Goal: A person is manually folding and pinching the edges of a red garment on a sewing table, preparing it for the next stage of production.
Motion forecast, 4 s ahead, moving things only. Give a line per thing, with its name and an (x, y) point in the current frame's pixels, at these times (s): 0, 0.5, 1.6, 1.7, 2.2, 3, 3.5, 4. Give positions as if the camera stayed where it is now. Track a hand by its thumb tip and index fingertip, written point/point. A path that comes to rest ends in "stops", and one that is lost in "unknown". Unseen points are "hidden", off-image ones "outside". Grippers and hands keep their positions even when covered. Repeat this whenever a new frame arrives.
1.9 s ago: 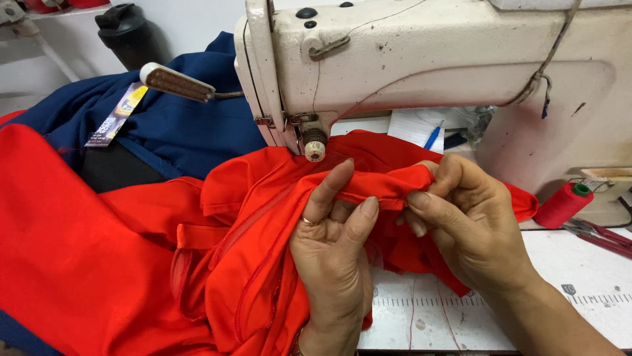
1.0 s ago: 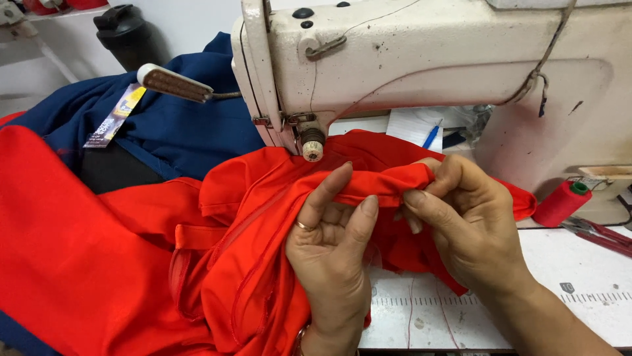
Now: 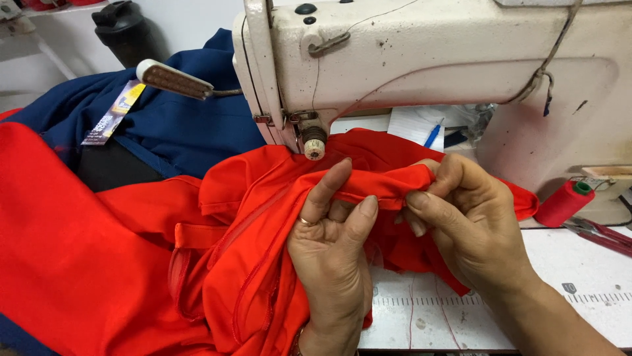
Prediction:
red garment: (250, 240) (250, 241) (249, 240) (248, 240) (247, 241) (247, 242) (242, 258) (193, 298)
left hand: (374, 206)/(343, 165) (374, 207)/(348, 166) (376, 213)/(353, 165) (376, 213)/(351, 167) (377, 215)/(356, 168) (380, 218)/(362, 175) (387, 255)/(377, 197) (373, 285)/(370, 202)
right hand: (414, 197)/(440, 206) (413, 198)/(441, 206) (403, 205)/(429, 215) (401, 204)/(427, 216) (400, 204)/(425, 218) (396, 213)/(419, 224) (428, 268)/(433, 254) (426, 247)/(423, 226)

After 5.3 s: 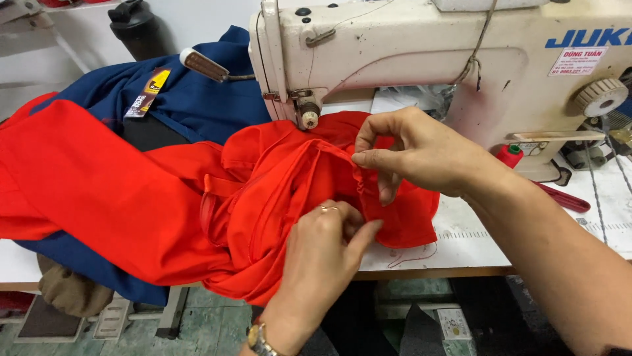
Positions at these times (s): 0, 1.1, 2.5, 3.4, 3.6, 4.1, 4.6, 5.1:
left hand: (380, 224)/(357, 232) (369, 207)/(363, 212) (308, 184)/(318, 200) (308, 187)/(316, 203) (308, 188)/(317, 205) (309, 189)/(318, 206) (311, 190)/(318, 209) (312, 192)/(324, 199)
right hand: (351, 159)/(364, 163) (365, 148)/(376, 151) (359, 158)/(359, 159) (354, 178)/(346, 165) (362, 166)/(363, 166) (396, 133)/(398, 136) (395, 132)/(398, 134) (405, 114)/(401, 106)

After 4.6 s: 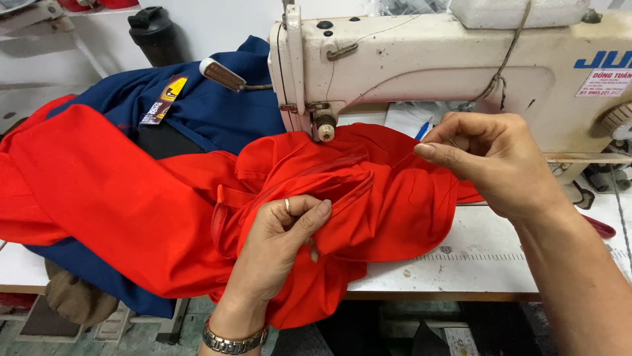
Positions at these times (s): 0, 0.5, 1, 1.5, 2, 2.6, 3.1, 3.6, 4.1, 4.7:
red garment: (249, 207) (248, 207) (259, 210) (264, 209) (267, 207) (265, 208) (265, 213) (256, 213) (249, 227) (265, 184)
left hand: (330, 206)/(337, 226) (331, 209)/(343, 216) (382, 202)/(398, 171) (378, 195)/(371, 153) (366, 182)/(376, 174) (311, 270)/(285, 210) (233, 207)/(242, 199) (275, 131)/(225, 124) (295, 199)/(260, 180) (134, 103)/(187, 71)
right hand: (418, 149)/(421, 151) (430, 131)/(425, 122) (429, 222)/(432, 224) (471, 197)/(475, 205) (483, 177)/(494, 186) (502, 168)/(513, 175) (509, 167)/(515, 177) (493, 160)/(498, 171) (473, 187)/(482, 195) (530, 156)/(529, 170)

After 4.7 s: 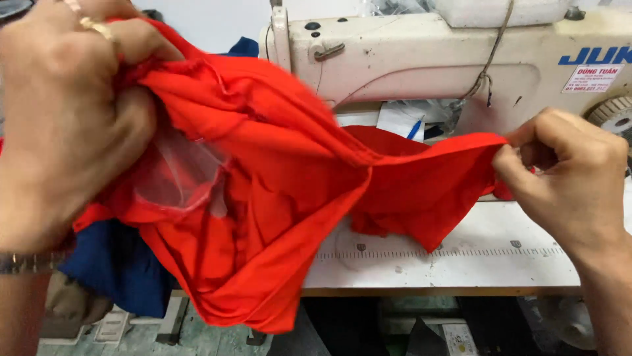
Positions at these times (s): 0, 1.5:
red garment: (257, 178) (258, 202)
left hand: (126, 100)/(177, 68) (379, 247)/(379, 224)
right hand: (518, 147)/(517, 160) (474, 189)/(488, 200)

